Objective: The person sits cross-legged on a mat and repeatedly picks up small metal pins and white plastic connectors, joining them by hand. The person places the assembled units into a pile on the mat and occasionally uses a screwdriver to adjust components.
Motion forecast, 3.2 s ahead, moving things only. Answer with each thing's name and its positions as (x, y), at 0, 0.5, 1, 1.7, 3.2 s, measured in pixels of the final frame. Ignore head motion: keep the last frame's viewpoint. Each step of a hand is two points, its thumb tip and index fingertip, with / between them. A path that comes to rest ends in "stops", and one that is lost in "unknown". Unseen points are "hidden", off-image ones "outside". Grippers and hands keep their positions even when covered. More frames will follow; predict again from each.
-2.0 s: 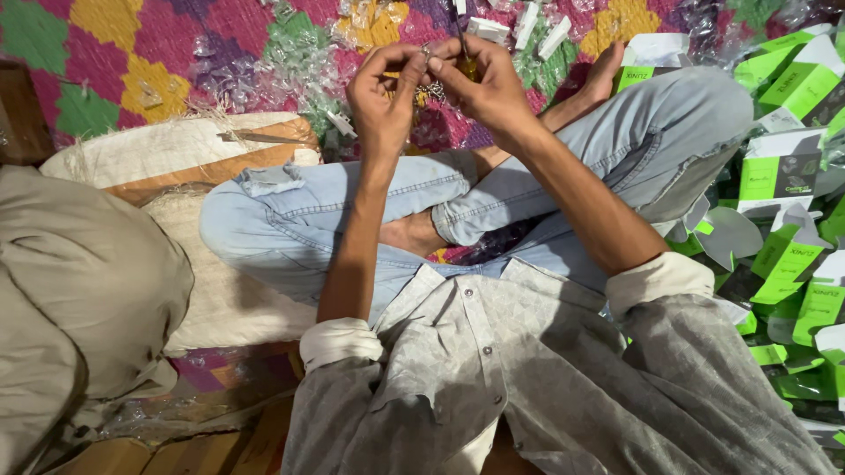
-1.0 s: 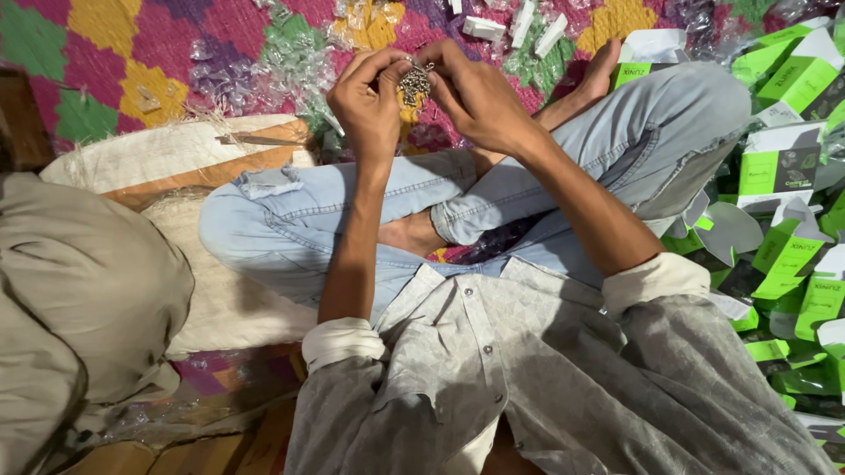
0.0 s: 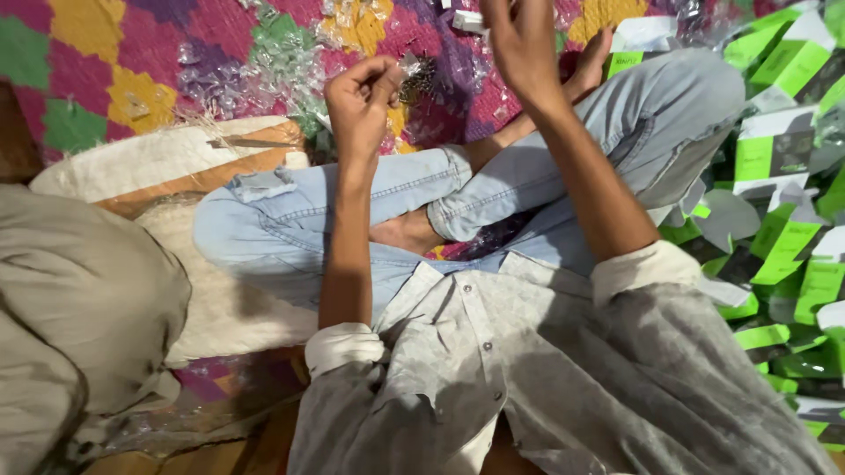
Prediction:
small yellow-handled screwdriver: hidden (457, 46) (443, 37) hidden hidden
small clear plastic piece: (400, 69) (412, 62) (425, 69) hidden hidden
left hand: (402, 70)/(405, 69) (421, 72)/(418, 66) (425, 78)/(429, 76) (453, 128)/(456, 132) (380, 88)/(376, 95)
right hand: outside/(488, 1) (422, 58)/(426, 58) (443, 53)/(444, 49) (480, 20)/(473, 22) (456, 48)/(457, 40)

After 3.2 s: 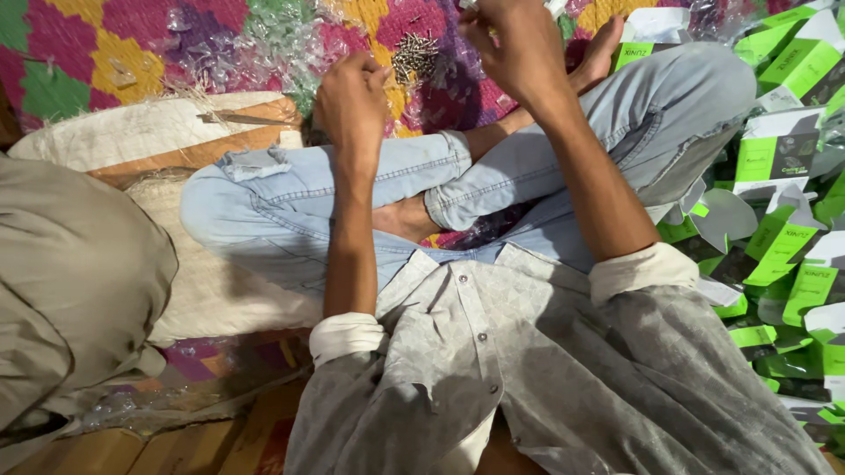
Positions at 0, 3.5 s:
right hand: (463, 28)/(465, 20) outside

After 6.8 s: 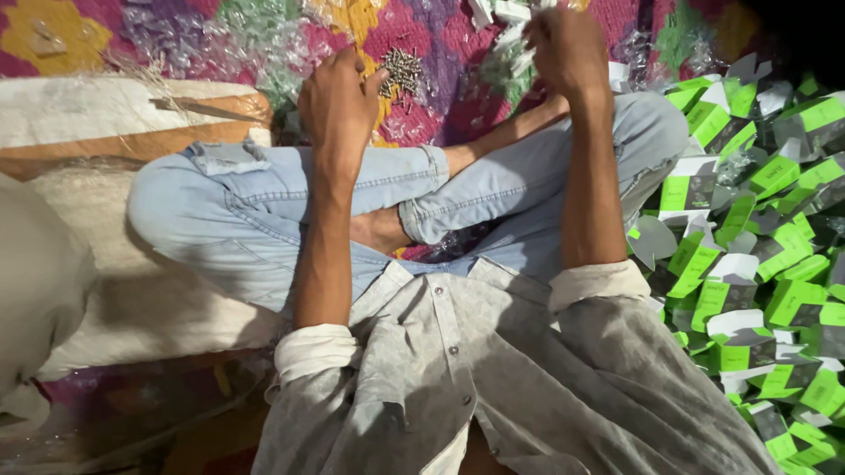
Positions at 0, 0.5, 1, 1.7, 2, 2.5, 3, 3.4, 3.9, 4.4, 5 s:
left hand: (383, 73)/(357, 71) (383, 73)/(357, 69) (370, 75)/(343, 66) (374, 78)/(347, 66) (376, 77)/(347, 67) (376, 76)/(347, 66) (372, 76)/(345, 67) (374, 95)/(352, 90) (351, 116)/(357, 108) (358, 112)/(368, 86) (360, 126)/(364, 128)
right hand: (532, 28)/(527, 32) (537, 2)/outside (453, 60)/(447, 48) (418, 98)/(431, 61) (427, 77)/(431, 74) (429, 95)/(443, 85) (467, 96)/(482, 88) (439, 116)/(435, 107) (426, 123)/(412, 106) (421, 138)/(417, 130) (423, 124)/(420, 116)

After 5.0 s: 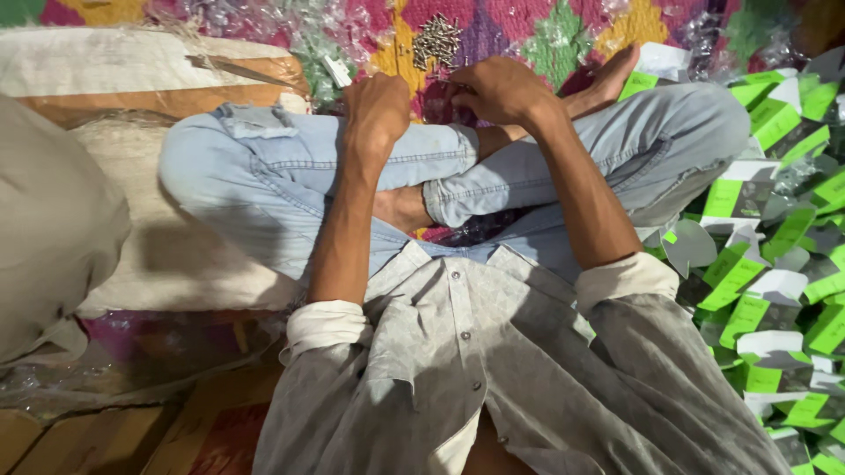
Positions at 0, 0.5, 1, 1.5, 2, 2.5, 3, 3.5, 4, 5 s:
small clear plastic piece: hidden hidden hidden outside (449, 14) (450, 16) (454, 9) (435, 3) (436, 8) (419, 21)
left hand: (394, 98)/(397, 101) outside outside outside (447, 15)/(440, 14) (443, 17)/(443, 13) (451, 22)/(453, 22) (429, 7)/outside (430, 9)/outside (414, 18)/(417, 5)
right hand: (459, 101)/(456, 92) (485, 45)/(491, 39) (473, 56)/(485, 46) (463, 19)/(462, 6) (462, 20)/(467, 23) (452, 25)/(460, 28) (462, 13)/(465, 13) (475, 12)/(461, 4) (457, 31)/(452, 2) outside

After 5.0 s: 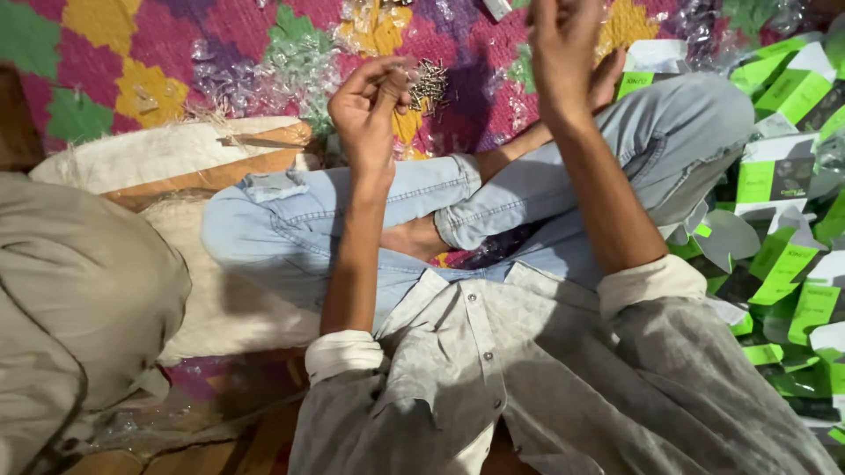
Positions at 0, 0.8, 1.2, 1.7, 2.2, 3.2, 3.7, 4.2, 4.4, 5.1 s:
small yellow-handled screwdriver: hidden (472, 62) (479, 64) (479, 84) (471, 104) (469, 70) (463, 71) (468, 60) (471, 55) (478, 40)
small clear plastic piece: (403, 71) (436, 79) (436, 77) (428, 85) (424, 86) (423, 78) (421, 80) (367, 58) hidden hidden
left hand: (398, 69)/(400, 58) (434, 84)/(431, 76) (432, 78)/(435, 76) (416, 81)/(422, 73) (411, 87)/(415, 76) (423, 81)/(420, 81) (422, 82)/(421, 86) (363, 61)/(362, 67) (336, 63)/(318, 49) (361, 77)/(359, 74)
right hand: outside (441, 70)/(458, 66) (448, 66)/(450, 73) (445, 80)/(444, 91) (446, 87)/(438, 94) (431, 81)/(429, 70) (425, 83)/(424, 77) (444, 72)/(445, 71) (453, 55)/(447, 44) (452, 45)/(449, 33)

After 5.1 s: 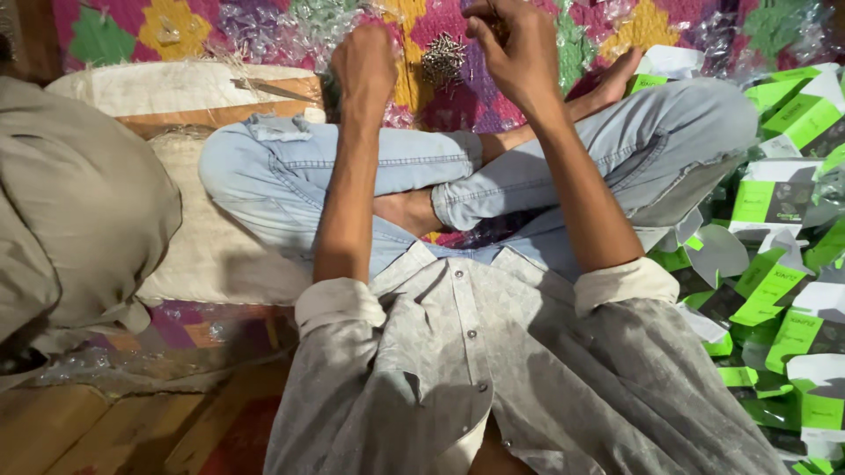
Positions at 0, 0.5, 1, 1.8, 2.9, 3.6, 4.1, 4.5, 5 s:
small yellow-handled screwdriver: (499, 18) (527, 9) (516, 24) (515, 22) hidden (494, 30) (493, 30) (492, 37) hidden
small clear plastic piece: hidden hidden hidden hidden hidden (467, 45) (452, 39) (460, 31) (453, 24)
left hand: (382, 48)/(381, 45) (323, 21)/(319, 20) (386, 48)/(396, 51) (409, 59)/(419, 57) outside (466, 36)/(465, 36) (454, 40)/(441, 31) (453, 35)/(454, 31) (447, 30)/(444, 24)
right hand: (473, 20)/(472, 7) outside (488, 11)/(489, 16) (488, 16)/(485, 10) (473, 15)/(470, 9) (466, 54)/(473, 44) (460, 45)/(461, 46) (463, 36)/(466, 45) (466, 28)/(461, 16)

